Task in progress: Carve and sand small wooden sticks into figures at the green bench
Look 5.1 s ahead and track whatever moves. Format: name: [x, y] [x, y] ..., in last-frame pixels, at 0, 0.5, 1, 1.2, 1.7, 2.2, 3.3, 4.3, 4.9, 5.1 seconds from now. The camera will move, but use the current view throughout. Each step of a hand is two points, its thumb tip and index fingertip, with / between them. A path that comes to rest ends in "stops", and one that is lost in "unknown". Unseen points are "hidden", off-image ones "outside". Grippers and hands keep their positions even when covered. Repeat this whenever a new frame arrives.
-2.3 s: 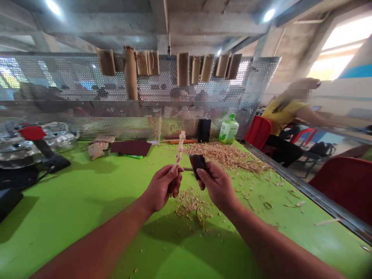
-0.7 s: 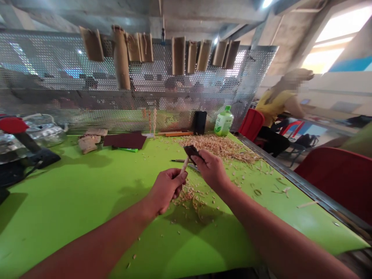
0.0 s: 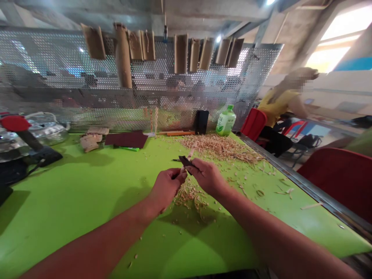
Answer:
dark folded sandpaper: [186, 162] [184, 162] [182, 161] [184, 161] [183, 162] [181, 160] [184, 161] [182, 161] [202, 148] [203, 147]
right hand: [190, 166]/[196, 174] [189, 167]/[194, 174] [189, 167]/[193, 173] [189, 167]/[193, 173] [190, 167]/[194, 174] [190, 167]/[193, 173] [190, 167]/[193, 172] [190, 166]/[194, 172] [201, 155]/[207, 164] [204, 152]/[212, 162]

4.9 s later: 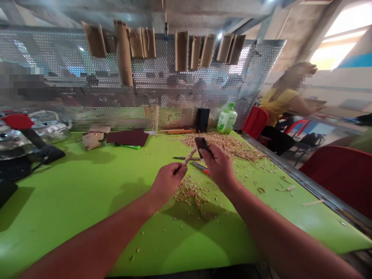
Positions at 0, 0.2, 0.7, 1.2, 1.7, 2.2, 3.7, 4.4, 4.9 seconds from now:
dark folded sandpaper: [202, 146] [204, 144] [191, 155] [198, 149] [184, 158] [189, 155] [194, 151] [182, 161] [189, 155]
right hand: [201, 152]/[207, 161] [204, 149]/[212, 159] [193, 159]/[201, 167] [198, 153]/[206, 162] [191, 159]/[197, 166] [193, 157]/[199, 165] [191, 158]/[197, 165] stops

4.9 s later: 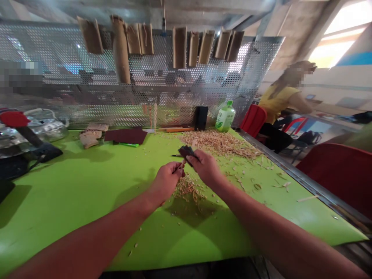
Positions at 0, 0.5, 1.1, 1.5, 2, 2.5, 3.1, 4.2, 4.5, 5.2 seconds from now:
carved wooden stick: [184, 161] [185, 154] [188, 151] [186, 158] [182, 160] [186, 159] [188, 161] [184, 156] [183, 155] [188, 161]
dark folded sandpaper: [187, 153] [217, 134] [205, 143] [194, 147] [188, 150] stops
left hand: [184, 169]/[185, 173] [185, 167]/[185, 165] [183, 162]/[186, 167] [187, 165]/[184, 170] [186, 165]/[182, 168] [190, 168]/[189, 167] [191, 169]/[192, 166] [189, 168]/[191, 167] [189, 168]/[191, 167] [188, 170]/[190, 171]
right hand: [188, 156]/[194, 164] [216, 136]/[217, 145] [204, 145]/[207, 154] [195, 150]/[200, 158] [191, 153]/[197, 161] stops

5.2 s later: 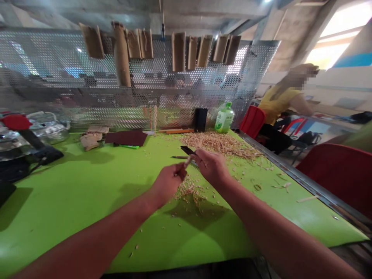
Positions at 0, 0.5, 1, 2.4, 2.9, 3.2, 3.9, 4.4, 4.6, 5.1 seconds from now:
carved wooden stick: [188, 162] [185, 157] [188, 161] [179, 145] [183, 163] [186, 149] [181, 155] [185, 150] [185, 152] [185, 158]
dark folded sandpaper: [187, 150] [189, 150] [188, 150] [201, 146] [187, 154] [215, 139] [196, 153] [207, 147] [201, 146] [192, 150]
left hand: [188, 171]/[190, 172] [188, 169]/[190, 170] [187, 169]/[189, 170] [178, 157]/[181, 156] [187, 164]/[182, 170] [184, 163]/[182, 165] [181, 160]/[181, 161] [182, 162]/[182, 157] [183, 163]/[182, 158] [186, 163]/[185, 167]
right hand: [193, 156]/[198, 163] [194, 155]/[199, 163] [193, 155]/[198, 163] [200, 151]/[207, 161] [192, 157]/[198, 164] [213, 141]/[215, 149] [197, 156]/[203, 164] [206, 149]/[208, 156] [201, 151]/[203, 157] [195, 155]/[201, 163]

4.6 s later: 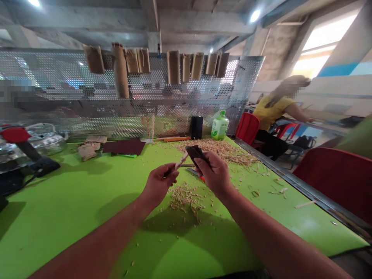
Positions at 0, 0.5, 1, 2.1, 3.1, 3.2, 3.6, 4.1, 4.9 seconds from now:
carved wooden stick: [181, 160] [181, 166] [175, 157] [180, 167] [182, 169] [175, 166] [185, 173] [180, 161] [175, 159]
dark folded sandpaper: [196, 154] [188, 158] [187, 158] [184, 159] [182, 161] [180, 164] [186, 159] [193, 154] [192, 157]
left hand: [179, 172]/[178, 166] [182, 171]/[182, 175] [175, 164]/[175, 171] [182, 172]/[181, 181] [182, 173]/[181, 182] [180, 172]/[180, 181] [183, 175]/[180, 186] [180, 170]/[181, 178] [177, 166]/[176, 173]
right hand: [196, 159]/[199, 165] [191, 162]/[197, 171] [189, 163]/[197, 172] [187, 164]/[193, 173] [185, 166]/[191, 174] [184, 167]/[190, 175] [188, 163]/[191, 170] [194, 159]/[197, 164] [192, 160]/[197, 168]

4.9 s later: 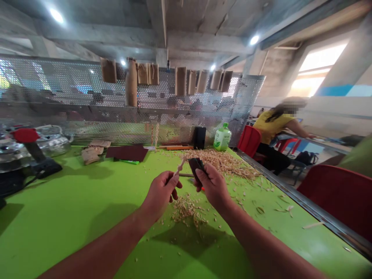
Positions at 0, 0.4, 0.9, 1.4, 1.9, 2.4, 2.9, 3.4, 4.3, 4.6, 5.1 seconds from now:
carved wooden stick: [180, 168] [181, 175] [178, 168] [184, 178] [188, 180] [198, 178] [191, 154] [196, 159] [190, 163] [193, 169] [191, 164]
dark folded sandpaper: [196, 167] [190, 170] [190, 171] [189, 169] [192, 170] [213, 155] [203, 161] [202, 163] [199, 163] [189, 171] [184, 179]
left hand: [181, 175]/[179, 182] [182, 180]/[183, 183] [177, 174]/[177, 177] [189, 186]/[189, 188] [188, 184]/[187, 192] [192, 195]/[189, 203] [187, 185]/[187, 190] [191, 190]/[187, 195] [192, 192]/[190, 189] [196, 198]/[190, 197] [192, 196]/[184, 196]
right hand: [196, 170]/[201, 179] [191, 172]/[193, 180] [191, 175]/[197, 184] [191, 174]/[197, 181] [194, 171]/[192, 173] [215, 155]/[214, 156] [205, 164]/[204, 165] [204, 166]/[202, 168] [200, 166]/[199, 166] [192, 174]/[190, 176] [186, 182]/[186, 185]

